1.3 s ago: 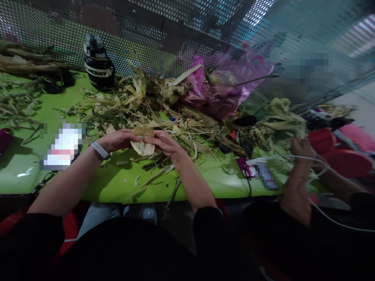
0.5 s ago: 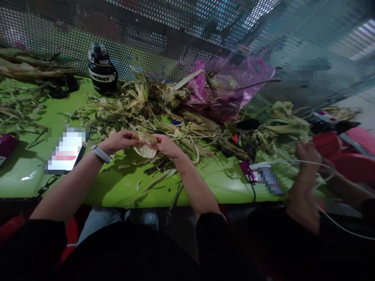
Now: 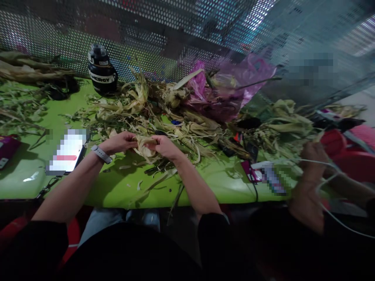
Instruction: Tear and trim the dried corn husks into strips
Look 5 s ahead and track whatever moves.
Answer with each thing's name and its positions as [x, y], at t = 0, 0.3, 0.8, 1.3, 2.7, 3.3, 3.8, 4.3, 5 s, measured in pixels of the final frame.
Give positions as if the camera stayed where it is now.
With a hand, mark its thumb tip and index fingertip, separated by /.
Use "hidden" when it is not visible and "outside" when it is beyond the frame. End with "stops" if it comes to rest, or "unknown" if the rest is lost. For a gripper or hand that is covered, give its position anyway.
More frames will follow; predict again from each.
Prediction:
pale dried corn husk: [145, 146] [145, 146] [145, 150] [145, 148] [190, 124] [150, 141] [152, 141] [151, 140] [147, 145]
narrow corn husk strip: hidden hidden hidden hidden [127, 128] [137, 141] [138, 146] [133, 149] hidden
left hand: [140, 147]/[139, 149] [139, 148]/[137, 150] [137, 150]/[139, 152] [136, 145]/[137, 148] [134, 128]/[131, 130] [145, 142]/[138, 141] [143, 132]/[135, 134] [142, 131]/[134, 115] [146, 146]/[144, 148]
right hand: [142, 149]/[145, 146] [144, 150]/[147, 148] [149, 151]/[148, 150] [148, 146]/[146, 147] [180, 121]/[179, 126] [146, 143]/[144, 141] [146, 142]/[147, 140] [147, 137]/[151, 139] [146, 142]/[148, 140]

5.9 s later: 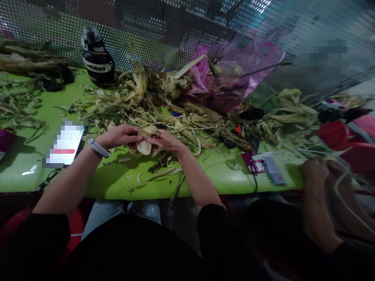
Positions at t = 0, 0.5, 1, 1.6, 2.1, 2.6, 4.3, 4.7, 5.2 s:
pale dried corn husk: [145, 140] [139, 141] [142, 141] [147, 141] [139, 138] [100, 103] hidden [144, 125] [139, 130]
left hand: [146, 142]/[140, 145] [140, 140]/[140, 143] [140, 142]/[141, 140] [143, 142]/[143, 145] [139, 141]/[138, 142] [101, 104]/[99, 108] unknown
right hand: [144, 141]/[142, 139] [147, 142]/[146, 143] [147, 139]/[147, 138] [146, 143]/[149, 143] [146, 139]/[146, 138] unknown

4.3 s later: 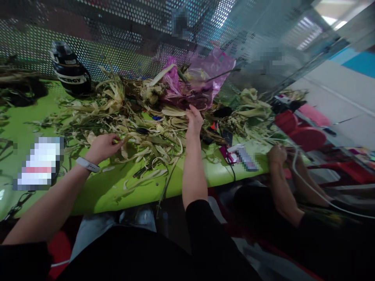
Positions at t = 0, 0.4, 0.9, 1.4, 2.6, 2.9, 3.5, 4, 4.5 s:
pale dried corn husk: hidden [123, 134] [119, 139] [119, 145] [124, 137] [124, 137] [123, 134] [127, 137] [128, 139]
right hand: [189, 112]/[190, 107] [142, 126]/[134, 115] [122, 127]/[127, 121] [137, 115]/[148, 100] [124, 139]/[131, 139] [126, 140]/[129, 138] [121, 142]/[127, 142] [123, 145]/[127, 145] [125, 147]/[130, 147]

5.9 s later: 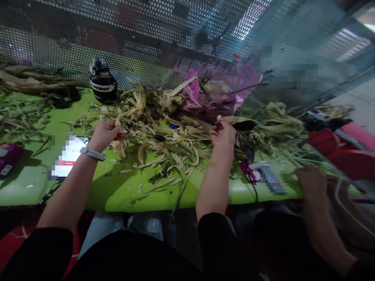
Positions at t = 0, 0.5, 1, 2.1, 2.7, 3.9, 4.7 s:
pale dried corn husk: [229, 120] [146, 140] [148, 138] [156, 145] [153, 139] [161, 134] [122, 114]
left hand: [123, 128]/[123, 132] [148, 152]/[144, 151] [145, 140]/[141, 143] [147, 151]/[143, 151] [151, 147]/[146, 147] [153, 151]/[151, 145] [135, 135]/[134, 133]
right hand: [218, 117]/[220, 121] [143, 148]/[146, 140] [143, 143]/[146, 139] [151, 149]/[154, 150] [150, 142]/[152, 140] [150, 138]/[149, 134] [185, 113]/[178, 118]

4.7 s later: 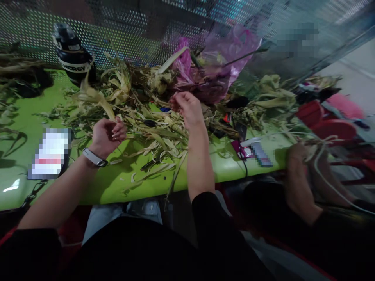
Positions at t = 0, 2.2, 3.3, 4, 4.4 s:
pale dried corn husk: [97, 100] [98, 118] [111, 128] [99, 127] [98, 127]
long greenish corn husk: hidden hidden [162, 158] [143, 125] [138, 124]
left hand: [118, 123]/[116, 122] [125, 119]/[123, 124] [138, 129]/[141, 132] [132, 126]/[129, 134] [131, 125]/[129, 133]
right hand: [172, 93]/[166, 100] [131, 127]/[133, 135] [187, 88]/[183, 101] [152, 114]/[156, 119] [144, 123]/[143, 116]

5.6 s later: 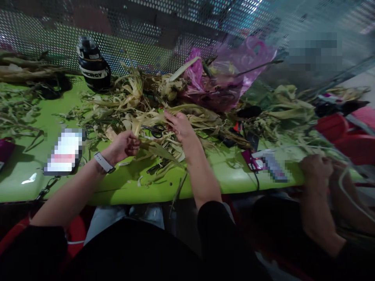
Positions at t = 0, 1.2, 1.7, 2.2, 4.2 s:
pale dried corn husk: [144, 121] [148, 126] [149, 128] [148, 125] [155, 122]
left hand: [139, 139]/[135, 138] [146, 135]/[151, 138] [148, 138]/[153, 142] [149, 136]/[149, 140] [145, 139]/[148, 126]
right hand: [162, 110]/[166, 119] [147, 128]/[152, 128] [144, 128]/[151, 126] [143, 127]/[149, 126] unknown

